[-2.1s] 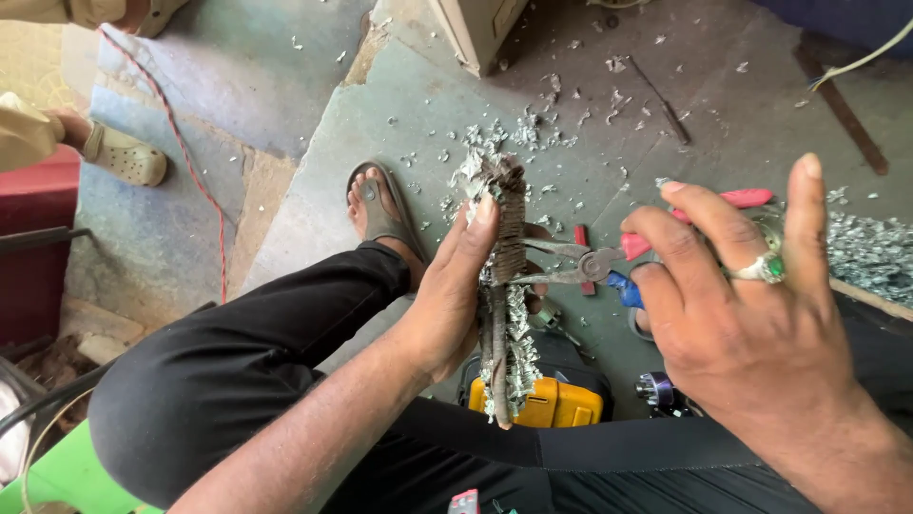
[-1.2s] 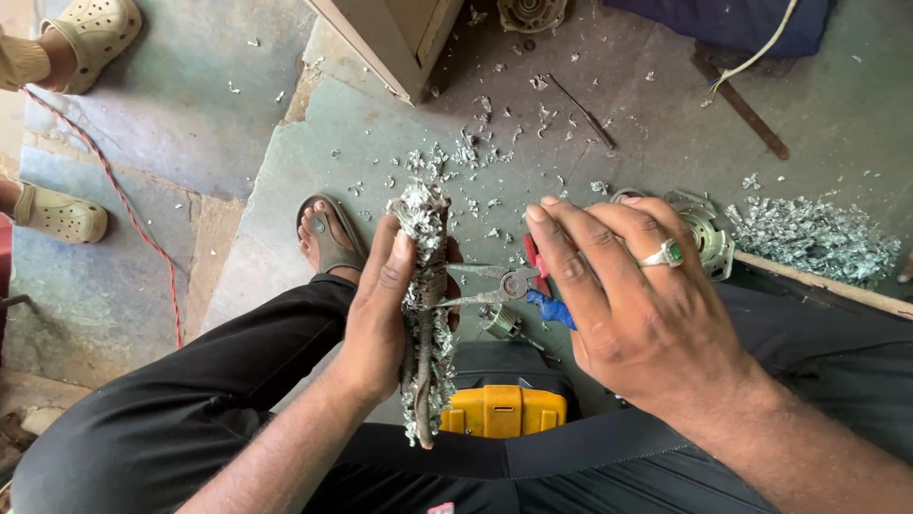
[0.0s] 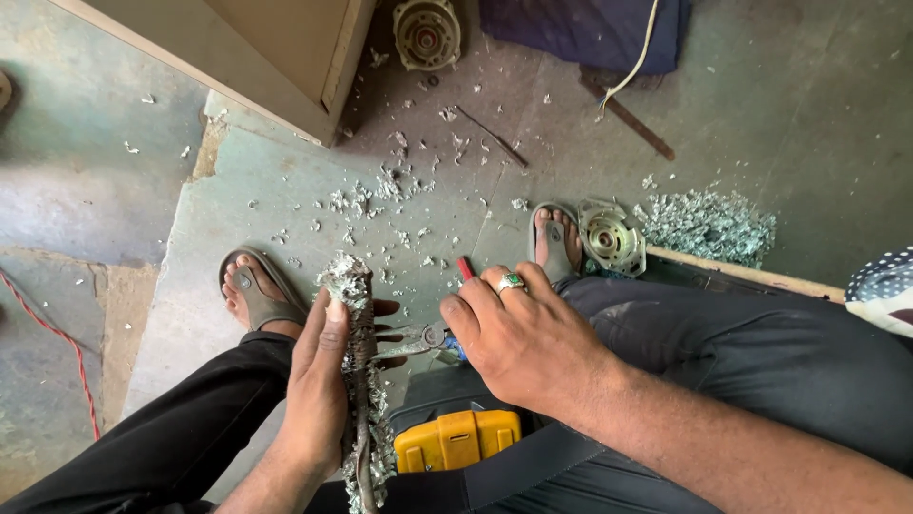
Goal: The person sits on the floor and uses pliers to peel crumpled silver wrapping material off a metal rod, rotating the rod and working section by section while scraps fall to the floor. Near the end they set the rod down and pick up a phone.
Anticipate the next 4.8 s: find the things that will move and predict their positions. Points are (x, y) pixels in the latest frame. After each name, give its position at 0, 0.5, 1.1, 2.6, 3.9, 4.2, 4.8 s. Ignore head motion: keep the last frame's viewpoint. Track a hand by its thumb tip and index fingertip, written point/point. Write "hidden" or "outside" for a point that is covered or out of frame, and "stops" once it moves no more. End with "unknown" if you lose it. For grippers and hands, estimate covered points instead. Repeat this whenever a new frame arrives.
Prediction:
metal rod with crumpled silver fins: (362, 388) (364, 389) (366, 375) (347, 298) (337, 300) (343, 311) (347, 318)
pliers with red and blue handles: (432, 337) (442, 342) (445, 358) (436, 310) (431, 316) stops
left hand: (332, 304)/(373, 293) (343, 305)/(378, 295) (355, 324)/(361, 282) (385, 342)/(329, 282) (372, 339)/(342, 281) (378, 346)/(360, 287) (383, 352)/(364, 298)
right hand: (471, 328)/(459, 303) (491, 345)/(458, 317) (466, 371)/(455, 371) (475, 335)/(470, 299) (468, 343)/(467, 313) (464, 351)/(442, 293) (467, 356)/(444, 295)

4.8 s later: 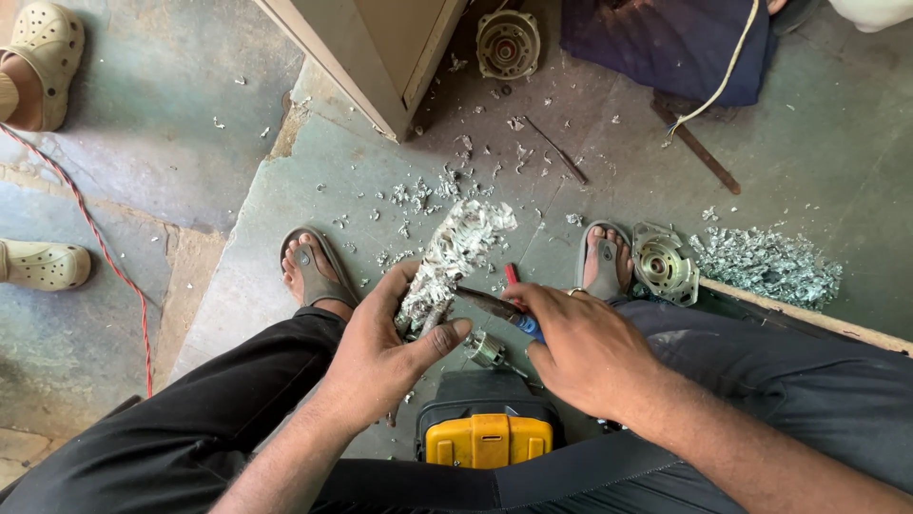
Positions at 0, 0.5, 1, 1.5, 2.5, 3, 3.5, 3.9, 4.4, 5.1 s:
metal rod with crumpled silver fins: (432, 291) (443, 292) (414, 277) (411, 261) (415, 258) (407, 261) (425, 272) (425, 273) (430, 281) (430, 285)
pliers with red and blue handles: (505, 310) (523, 287) (511, 288) (515, 273) (508, 254) (499, 258) (496, 275) (501, 274) (515, 283) (504, 292)
left hand: (467, 326)/(447, 276) (462, 332)/(433, 265) (448, 316)/(407, 249) (446, 314)/(408, 246) (450, 315)/(396, 242) (453, 321)/(390, 209) (435, 353)/(399, 225) (436, 353)/(398, 220) (432, 355)/(402, 221) (434, 355)/(410, 253)
right hand: (537, 346)/(517, 284) (571, 301)/(552, 239) (544, 329)/(504, 277) (540, 336)/(528, 326) (583, 290)/(547, 240) (569, 289)/(541, 246) (543, 294)/(540, 273) (539, 289)/(542, 248) (566, 315)/(540, 260) (541, 324)/(528, 290)

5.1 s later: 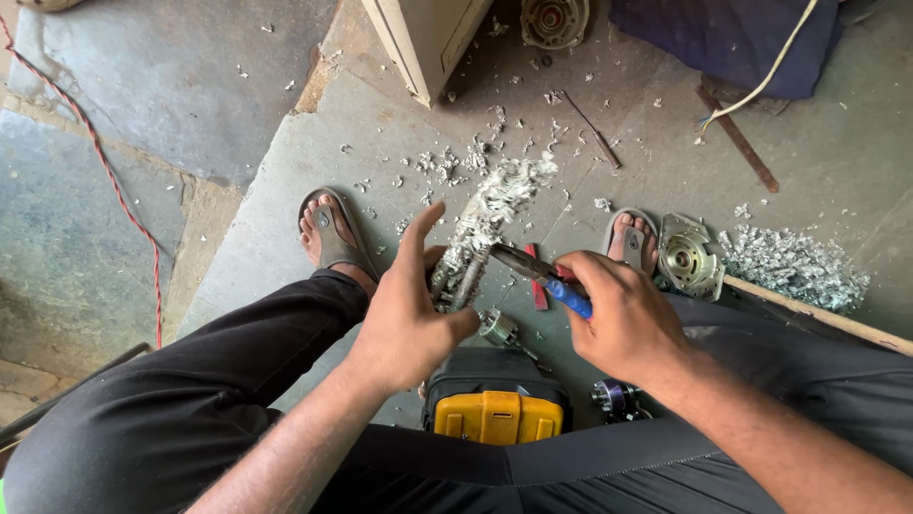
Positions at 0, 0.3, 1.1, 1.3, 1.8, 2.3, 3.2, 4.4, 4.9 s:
metal rod with crumpled silver fins: (466, 254) (468, 256) (491, 268) (499, 268) (497, 222) (490, 234) (502, 246) (508, 309) (526, 247)
pliers with red and blue handles: (538, 270) (545, 272) (551, 313) (552, 321) (543, 281) (543, 279) (548, 301) (559, 365) (566, 322)
left hand: (466, 326)/(448, 219) (466, 333)/(481, 256) (486, 348)/(495, 251) (492, 351)/(504, 242) (484, 302)/(482, 184) (497, 300)/(460, 197) (475, 320)/(492, 226) (461, 362)/(536, 287) (528, 285)/(488, 221)
right hand: (573, 306)/(564, 269) (581, 306)/(567, 267) (571, 375)/(559, 354) (576, 408)/(568, 374) (556, 355)/(536, 320) (548, 307)/(550, 286) (551, 334)/(550, 362) (567, 427)/(567, 421) (559, 376)/(554, 379)

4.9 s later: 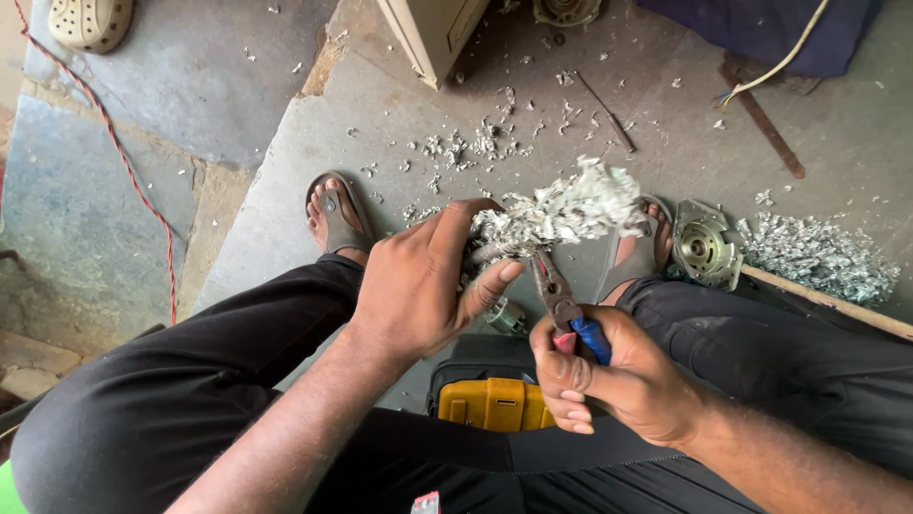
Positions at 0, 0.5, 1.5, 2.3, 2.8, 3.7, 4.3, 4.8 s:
metal rod with crumpled silver fins: (521, 228) (512, 230) (505, 281) (534, 253) (486, 196) (468, 171) (481, 192) (469, 182)
pliers with red and blue handles: (562, 307) (557, 302) (587, 285) (574, 364) (574, 263) (606, 204) (562, 248) (542, 246)
left hand: (521, 268)/(482, 202) (507, 256)/(464, 226) (501, 282)/(471, 304) (484, 230)/(546, 288) (463, 212)/(470, 187) (513, 246)/(448, 171) (511, 272)/(442, 178) (508, 265)/(440, 193)
right hand: (552, 362)/(549, 365) (540, 353)/(546, 353) (633, 272)/(614, 257) (586, 413)/(564, 425) (614, 290)/(614, 255) (667, 265)/(644, 213) (589, 301)/(584, 263) (562, 291)/(575, 240)

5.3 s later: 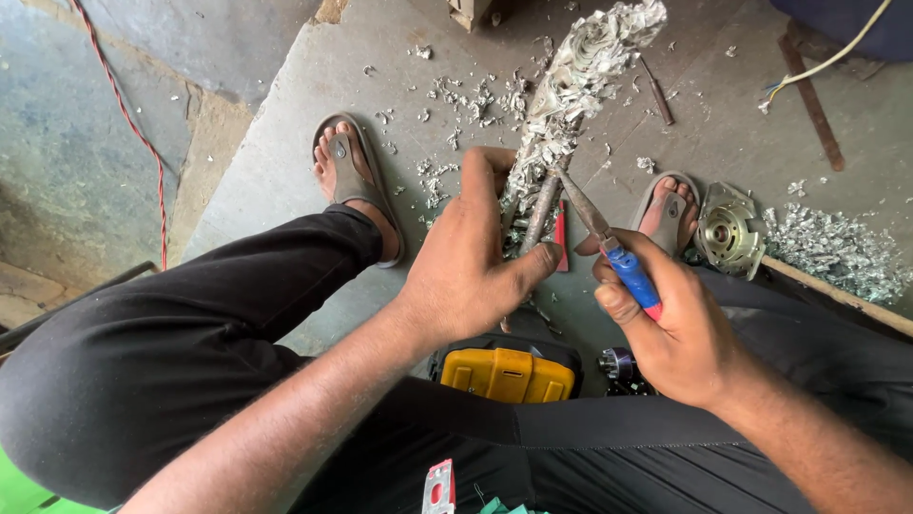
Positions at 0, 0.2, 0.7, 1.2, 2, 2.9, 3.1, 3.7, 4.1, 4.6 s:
metal rod with crumpled silver fins: (542, 154) (534, 143) (521, 155) (539, 155) (511, 150) (531, 159) (530, 163) (518, 177) (523, 169) (531, 187)
pliers with red and blue handles: (599, 231) (595, 223) (590, 223) (610, 234) (644, 214) (610, 220) (608, 223) (605, 238) (611, 242) (608, 248)
left hand: (545, 248)/(508, 163) (550, 242)/(511, 158) (570, 242)/(504, 131) (537, 288)/(520, 123) (525, 246)/(485, 100) (567, 256)/(489, 132) (574, 255)/(486, 136) (565, 266)/(472, 154) (530, 277)/(488, 127) (566, 297)/(547, 162)
right hand: (595, 290)/(587, 247) (585, 273)/(606, 199) (575, 272)/(601, 213) (601, 291)/(602, 256) (619, 267)/(644, 166) (591, 276)/(644, 179) (588, 281)/(636, 181) (587, 278)/(608, 234) (596, 288)/(605, 254) (591, 300)/(610, 254)

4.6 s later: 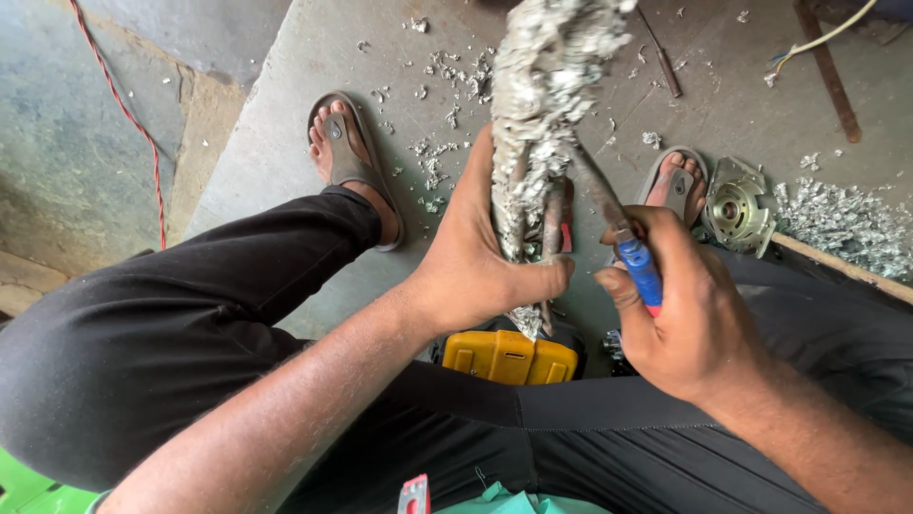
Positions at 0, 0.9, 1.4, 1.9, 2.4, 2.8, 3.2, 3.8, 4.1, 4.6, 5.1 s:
metal rod with crumpled silver fins: (534, 154) (572, 187) (539, 135) (550, 125) (547, 122) (562, 127) (581, 150) (575, 145) (573, 144) (552, 157) (544, 169)
pliers with red and blue handles: (616, 218) (642, 274) (649, 195) (633, 213) (612, 234) (624, 247) (625, 250) (633, 237) (627, 228) (628, 212) (727, 255)
left hand: (573, 269)/(551, 127) (488, 330)/(538, 282) (502, 256)/(547, 107) (501, 234)/(579, 123) (511, 209)/(529, 86) (508, 223)/(540, 100) (531, 238)/(560, 117) (536, 175)/(540, 150) (548, 168)/(536, 133) (553, 193)/(505, 167) (540, 159)/(532, 179)
right hand: (598, 273)/(618, 224) (673, 332)/(641, 346) (639, 254)/(624, 212) (681, 272)/(681, 212) (654, 321)/(596, 302) (700, 349)/(634, 341) (695, 351)/(637, 345) (663, 298)/(678, 319) (652, 289)/(635, 260) (635, 249)/(665, 229) (719, 222)/(743, 197)

